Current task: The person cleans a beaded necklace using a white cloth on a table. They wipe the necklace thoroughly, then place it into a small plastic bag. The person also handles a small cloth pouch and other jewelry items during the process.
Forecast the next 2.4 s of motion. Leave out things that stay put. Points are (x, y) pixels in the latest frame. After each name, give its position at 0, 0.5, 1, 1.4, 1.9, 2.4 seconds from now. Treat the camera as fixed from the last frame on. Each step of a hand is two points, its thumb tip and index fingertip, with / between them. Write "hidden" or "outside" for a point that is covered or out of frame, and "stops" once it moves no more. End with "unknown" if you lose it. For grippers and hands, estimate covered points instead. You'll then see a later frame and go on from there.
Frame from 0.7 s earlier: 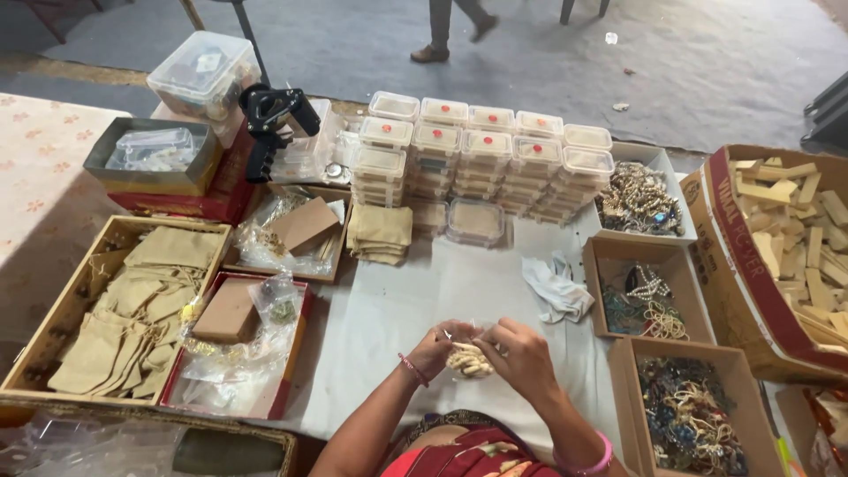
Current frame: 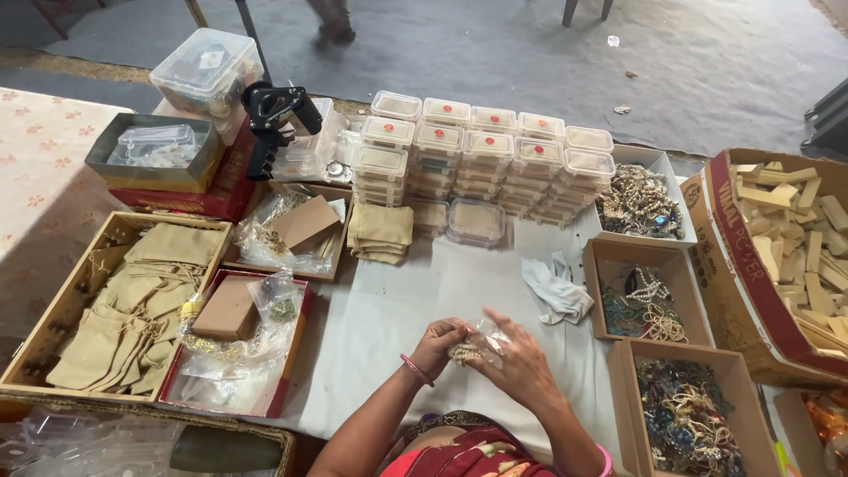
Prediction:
cream beaded necklace: (466, 354) (468, 333) (468, 330) (473, 337) (471, 330) (468, 330)
small clear plastic bag: (484, 343) (491, 321) (488, 320) (489, 330) (485, 322) (485, 324)
left hand: (462, 328)/(470, 332) (460, 308)/(467, 308) (461, 319)/(465, 313) (465, 325)/(468, 319) (462, 329)/(468, 314) (455, 313)/(466, 306)
right hand: (467, 368)/(471, 347) (484, 330)/(482, 321) (525, 307)/(535, 304) (500, 325)/(500, 315) (496, 319)/(493, 312) (500, 316)/(497, 312)

